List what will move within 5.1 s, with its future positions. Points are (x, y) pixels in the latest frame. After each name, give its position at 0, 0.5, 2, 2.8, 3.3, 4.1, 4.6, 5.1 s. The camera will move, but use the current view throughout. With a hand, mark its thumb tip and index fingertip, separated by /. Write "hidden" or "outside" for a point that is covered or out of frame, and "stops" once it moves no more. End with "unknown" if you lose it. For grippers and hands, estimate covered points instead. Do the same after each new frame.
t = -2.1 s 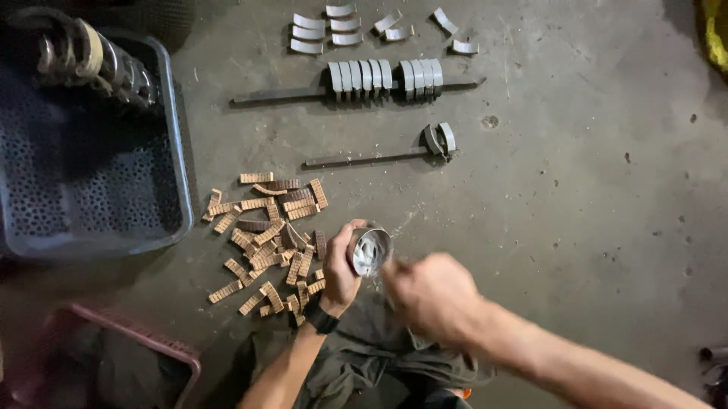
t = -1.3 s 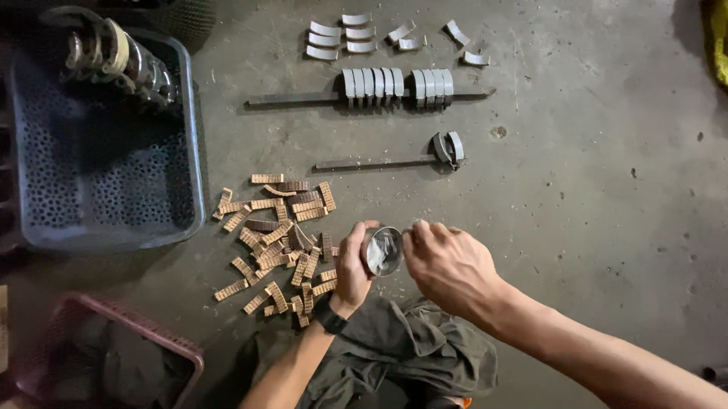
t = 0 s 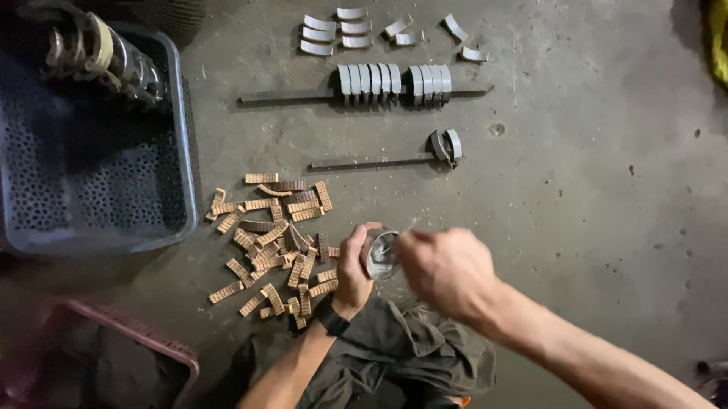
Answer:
small metal can of gray paste: (383, 254) (375, 247) (373, 244) (368, 241) (373, 250) (369, 246) (368, 248) (360, 240)
thin metal spatula with dark handle: (396, 242) (385, 261) (383, 252) (391, 240) (388, 239) (383, 260) (379, 255) (381, 246)
left hand: (361, 239)/(383, 238) (346, 224)/(374, 222) (354, 228)/(369, 217) (343, 224)/(369, 218) (345, 228)/(376, 224) (344, 228)/(370, 223) (364, 239)/(357, 219) (338, 218)/(355, 236)
right hand: (402, 254)/(411, 255) (393, 283)/(398, 277) (395, 274)/(395, 260) (400, 250)/(413, 264) (398, 249)/(408, 252) (393, 279)/(396, 275) (389, 279)/(390, 273) (399, 267)/(389, 247)

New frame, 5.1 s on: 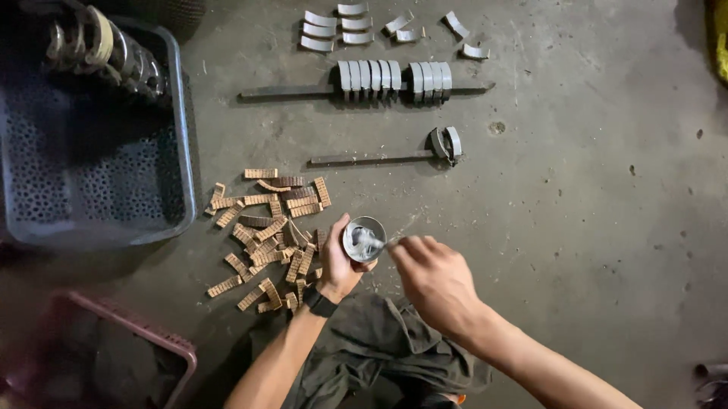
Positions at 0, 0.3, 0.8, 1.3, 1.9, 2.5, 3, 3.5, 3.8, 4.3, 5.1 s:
small metal can of gray paste: (364, 239) (361, 241) (378, 232) (409, 220) (420, 220) stops
thin metal spatula with dark handle: (384, 244) (396, 246) (408, 248) (440, 227) (420, 237) (418, 239) (437, 247) (414, 283) (429, 269) (428, 284) (431, 289)
curved metal brake shoe: hidden hidden hidden hidden (46, 27) (35, 0) (367, 243) (402, 261) (394, 260) (404, 264) (399, 264)
left hand: (342, 216)/(359, 234) (341, 217)/(358, 235) (348, 217)/(375, 222) (406, 238)/(402, 191) (98, 64)/(76, 46) (51, 9)/(66, 24) (369, 280)/(371, 269) (403, 303)/(397, 283) (395, 299)/(391, 281) (404, 305)/(391, 284) (400, 305)/(394, 284)
right hand: (402, 265)/(393, 245) (418, 264)/(411, 248) (421, 254)/(414, 260) (445, 243)/(444, 236) (425, 248)/(429, 238) (423, 251)/(428, 242) (456, 258)/(443, 260) (430, 290)/(432, 296) (445, 275)/(443, 275) (444, 293)/(443, 285) (450, 301)/(448, 294)

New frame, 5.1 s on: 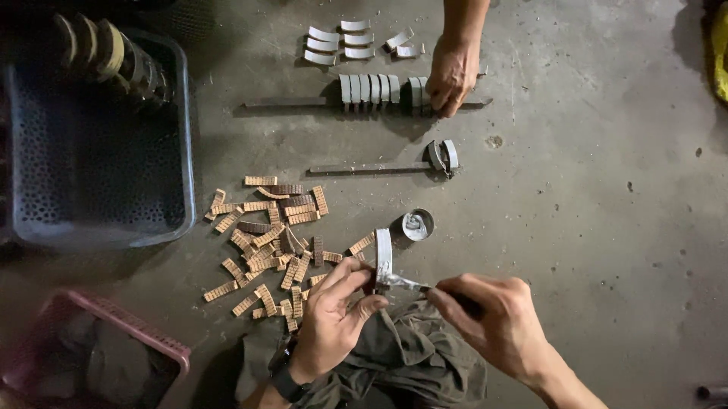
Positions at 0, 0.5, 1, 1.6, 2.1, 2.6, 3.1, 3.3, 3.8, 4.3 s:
thin metal spatula with dark handle: (419, 286) (418, 279) (428, 269) (479, 207) (436, 174) (448, 178) (414, 240) (399, 241) (416, 237) (418, 271)
curved metal brake shoe: (383, 257) (394, 266) (404, 287) (396, 211) (421, 156) (430, 151) stops
curved metal brake shoe: (67, 41) (67, 41) (67, 41) (67, 41) (67, 41) (67, 41) (67, 41) (62, 27) (177, 118) (366, 243)
left hand: (386, 301)/(382, 281) (391, 308)/(382, 287) (391, 320)/(386, 299) (390, 241)/(390, 234) (419, 176)/(411, 167) (429, 173)/(421, 164) (148, 116)/(143, 124) (111, 68)/(96, 51) (173, 146)/(183, 138) (371, 284)/(368, 265)
right hand: (436, 298)/(435, 292) (433, 289)/(433, 283) (442, 274)/(447, 293) (478, 226)/(479, 218) (437, 182)/(445, 172) (444, 181)/(451, 182) (421, 247)/(419, 242) (408, 252)/(406, 244) (424, 244)/(430, 230) (435, 279)/(429, 280)

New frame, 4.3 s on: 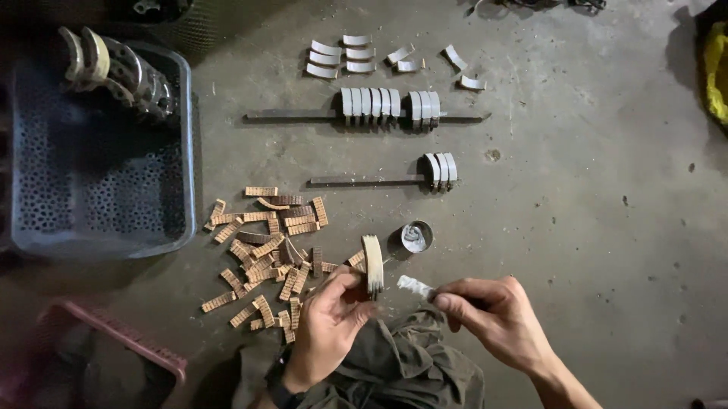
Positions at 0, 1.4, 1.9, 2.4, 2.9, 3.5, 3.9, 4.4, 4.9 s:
thin metal spatula with dark handle: (424, 291) (416, 305) (422, 296) (441, 281) (404, 303) (420, 291) (399, 305) (418, 303) (419, 303)
curved metal brake shoe: (373, 265) (387, 276) (400, 293) (400, 306) (389, 283) (393, 288) (394, 281) (382, 280) (395, 291)
left hand: (377, 305)/(373, 285) (389, 321)/(376, 305) (388, 331)/(377, 309) (390, 343)/(384, 324) (389, 326)/(383, 309) (390, 328)/(378, 310) (389, 327)/(387, 309) (381, 323)/(373, 309) (389, 330)/(378, 311)
right hand: (441, 300)/(435, 300) (428, 315)/(428, 307) (437, 302)/(431, 295) (450, 298)/(447, 317) (422, 309)/(418, 311) (435, 299)/(431, 294) (417, 309)/(414, 319) (436, 313)/(431, 309) (434, 311)/(429, 305)

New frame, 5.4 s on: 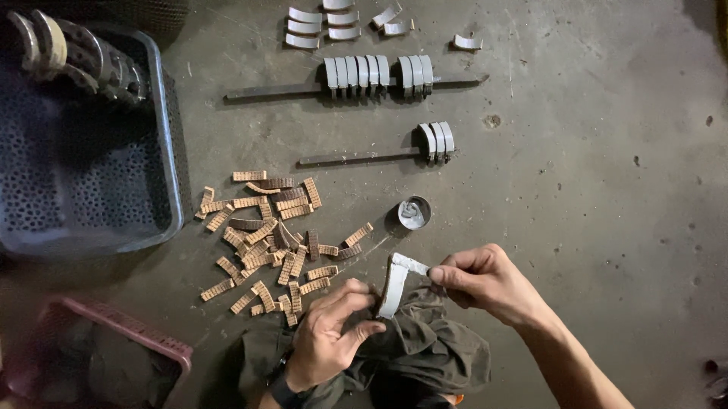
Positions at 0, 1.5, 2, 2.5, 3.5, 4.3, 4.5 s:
thin metal spatula with dark handle: (419, 268) (447, 219) (422, 220) (402, 228) (394, 281) (417, 267) (382, 279)
curved metal brake shoe: (394, 287) (411, 147) stops
curved metal brake shoe: (30, 41) (30, 41) (30, 41) (19, 25) (374, 255) (369, 261) (377, 261)
left hand: (384, 323)/(374, 306) (418, 167)/(407, 157) (214, 125)/(207, 134) (47, 69)/(41, 59) (378, 306)/(374, 283) (371, 305)/(373, 281) (380, 308)/(381, 285)
right hand: (435, 272)/(438, 292) (455, 231)/(461, 219) (432, 233)/(431, 228) (411, 239)/(415, 233) (411, 287)/(411, 296) (432, 281)/(427, 272) (403, 288)/(404, 266)

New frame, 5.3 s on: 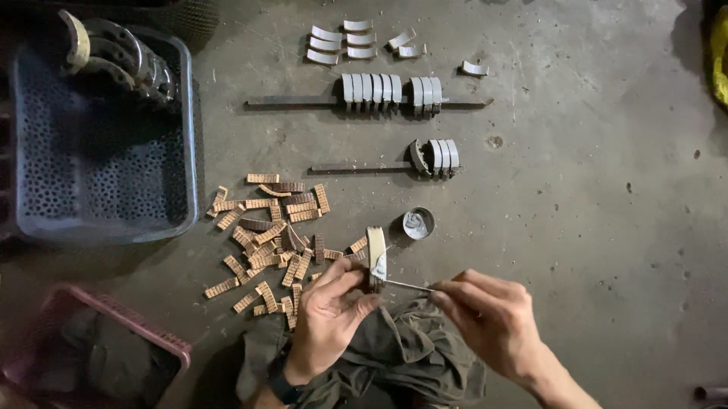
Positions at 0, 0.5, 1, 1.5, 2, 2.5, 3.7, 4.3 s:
thin metal spatula with dark handle: (417, 287) (410, 286) (414, 275) (418, 280) (418, 277) (429, 270) (424, 275) (426, 278)
curved metal brake shoe: (377, 256) (381, 257) (384, 260) (380, 260) (393, 271) (399, 288) (400, 284) (387, 270)
left hand: (378, 298)/(380, 281) (388, 301)/(378, 280) (387, 303)/(380, 280) (383, 305)/(375, 284) (388, 315)/(382, 292) (387, 328)/(383, 306) (386, 323)/(383, 300) (381, 312)/(388, 288)
right hand: (436, 295)/(436, 287) (428, 293)/(428, 289) (432, 287)/(430, 281) (439, 291)/(436, 289) (439, 287)/(435, 283) (448, 275)/(450, 295) (440, 281)/(438, 287) (442, 288)/(436, 286)

